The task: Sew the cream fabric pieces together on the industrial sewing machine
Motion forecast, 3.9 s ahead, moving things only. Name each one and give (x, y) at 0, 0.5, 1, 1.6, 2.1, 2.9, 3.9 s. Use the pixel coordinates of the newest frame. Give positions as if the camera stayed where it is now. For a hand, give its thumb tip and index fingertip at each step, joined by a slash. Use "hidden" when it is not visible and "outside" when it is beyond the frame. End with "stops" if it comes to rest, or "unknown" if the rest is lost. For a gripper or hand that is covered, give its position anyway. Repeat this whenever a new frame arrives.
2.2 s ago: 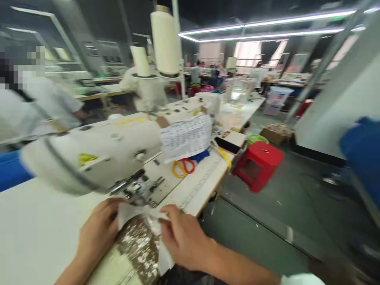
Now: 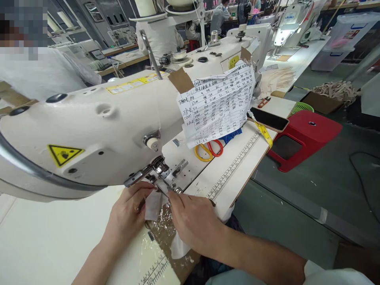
cream fabric piece: (158, 210) (189, 231) (199, 238) (195, 251) (188, 250) (174, 235) (162, 242)
wooden-handled awl: hidden (231, 270) (229, 267) (207, 264) (199, 249) (171, 223) (184, 196)
left hand: (148, 196)/(155, 193) (147, 208)/(159, 191) (146, 213)/(161, 190) (145, 212)/(160, 190) (144, 205)/(159, 193) (146, 204)/(155, 192) (150, 198)/(157, 188)
right hand: (177, 209)/(170, 196) (234, 268)/(223, 270) (225, 271)/(229, 273) (205, 276)/(209, 267) (201, 244)/(193, 242) (184, 220)/(172, 215) (186, 194)/(180, 190)

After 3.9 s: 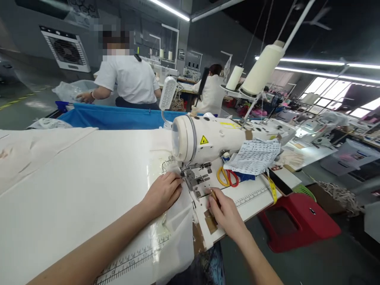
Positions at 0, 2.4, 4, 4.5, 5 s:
cream fabric piece: (172, 226) (173, 241) hidden (133, 215) (100, 253)
wooden-handled awl: (214, 196) (216, 186) stops
small gray metal blade: hidden hidden hidden outside (162, 260)
right hand: (210, 197)/(204, 193) (154, 205)/(168, 211) unknown

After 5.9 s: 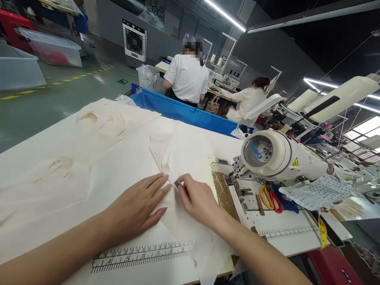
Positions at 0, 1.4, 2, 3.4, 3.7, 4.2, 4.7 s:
cream fabric piece: (169, 202) (172, 205) (174, 207) (175, 210) (174, 185) (170, 180) (153, 184)
small gray metal blade: (178, 184) (179, 187) (184, 196) (193, 199) (192, 203) (203, 217) (198, 204)
left hand: (165, 209)/(172, 188) (167, 208)/(176, 189) (166, 210)/(177, 193) (164, 217)/(187, 202) (171, 223)/(190, 206) (171, 225)/(190, 210) (189, 234)/(195, 212)
right hand: (181, 187)/(178, 186) (183, 189)/(179, 187) (187, 200)/(184, 200) (198, 204)/(194, 199) (195, 207)/(192, 203) (208, 224)/(203, 222) (202, 207)/(197, 204)

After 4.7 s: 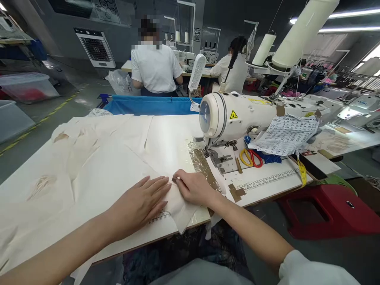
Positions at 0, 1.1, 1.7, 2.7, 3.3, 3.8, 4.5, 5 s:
cream fabric piece: (122, 174) (127, 180) (128, 180) (122, 176) (122, 176) (121, 173) (118, 177) (118, 175)
small gray metal blade: (175, 180) (183, 184) (197, 191) (177, 179) (184, 181) (185, 184) (178, 174) (177, 176)
left hand: (166, 203)/(174, 187) (174, 206)/(184, 190) (174, 206)/(183, 191) (172, 200)/(179, 186) (172, 202)/(182, 187) (172, 202)/(182, 187) (173, 195)/(180, 178) (173, 195)/(179, 180)
right hand: (177, 181)/(175, 180) (186, 185)/(183, 183) (200, 192)/(200, 195) (181, 181)/(179, 182) (186, 182)/(183, 180) (190, 188)/(189, 189) (180, 174)/(178, 174) (182, 178)/(181, 179)

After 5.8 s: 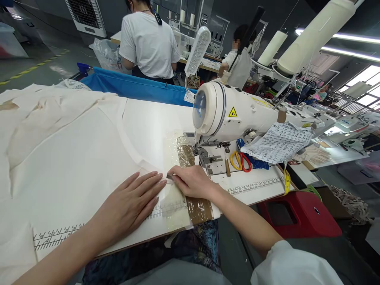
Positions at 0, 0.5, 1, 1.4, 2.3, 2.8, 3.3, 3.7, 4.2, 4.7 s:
cream fabric piece: (86, 166) (86, 169) (87, 169) (109, 156) (98, 150) (100, 159) (104, 159) (101, 162) (99, 162) (98, 161)
small gray metal blade: (169, 177) (179, 179) (176, 175) hidden hidden hidden hidden hidden hidden hidden
left hand: (157, 200)/(171, 182) (156, 200)/(169, 183) (157, 201)/(169, 183) (150, 171)/(155, 169) (151, 151)/(147, 138) (159, 163)/(163, 153) (161, 166)/(167, 157) (161, 165)/(167, 157) (162, 166)/(170, 159) (151, 154)/(148, 145)
right hand: (173, 177)/(169, 175) (185, 180)/(182, 184) (180, 176)/(176, 175) (200, 177)/(194, 173) (182, 171)/(174, 164) (162, 168)/(165, 171) (166, 171)/(165, 173) (167, 173)/(166, 175) (167, 172)/(166, 175) (175, 162)/(177, 166)

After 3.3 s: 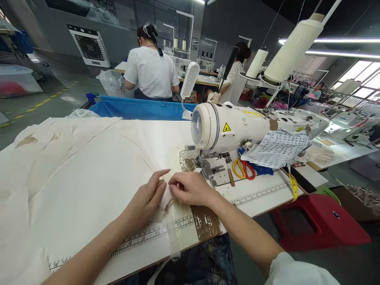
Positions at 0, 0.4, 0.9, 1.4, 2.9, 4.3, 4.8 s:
cream fabric piece: (113, 182) (111, 186) (109, 186) (108, 185) (102, 176) (110, 202) (110, 202)
left hand: (165, 183)/(171, 173) (166, 182)/(171, 173) (167, 183)/(173, 174) (156, 172)/(152, 163) (77, 202)/(76, 186) unknown
right hand: (171, 187)/(170, 189) (171, 189)/(171, 191) (172, 188)/(171, 192) (178, 178)/(180, 182) outside (273, 224)/(264, 228) (243, 171)/(245, 173)

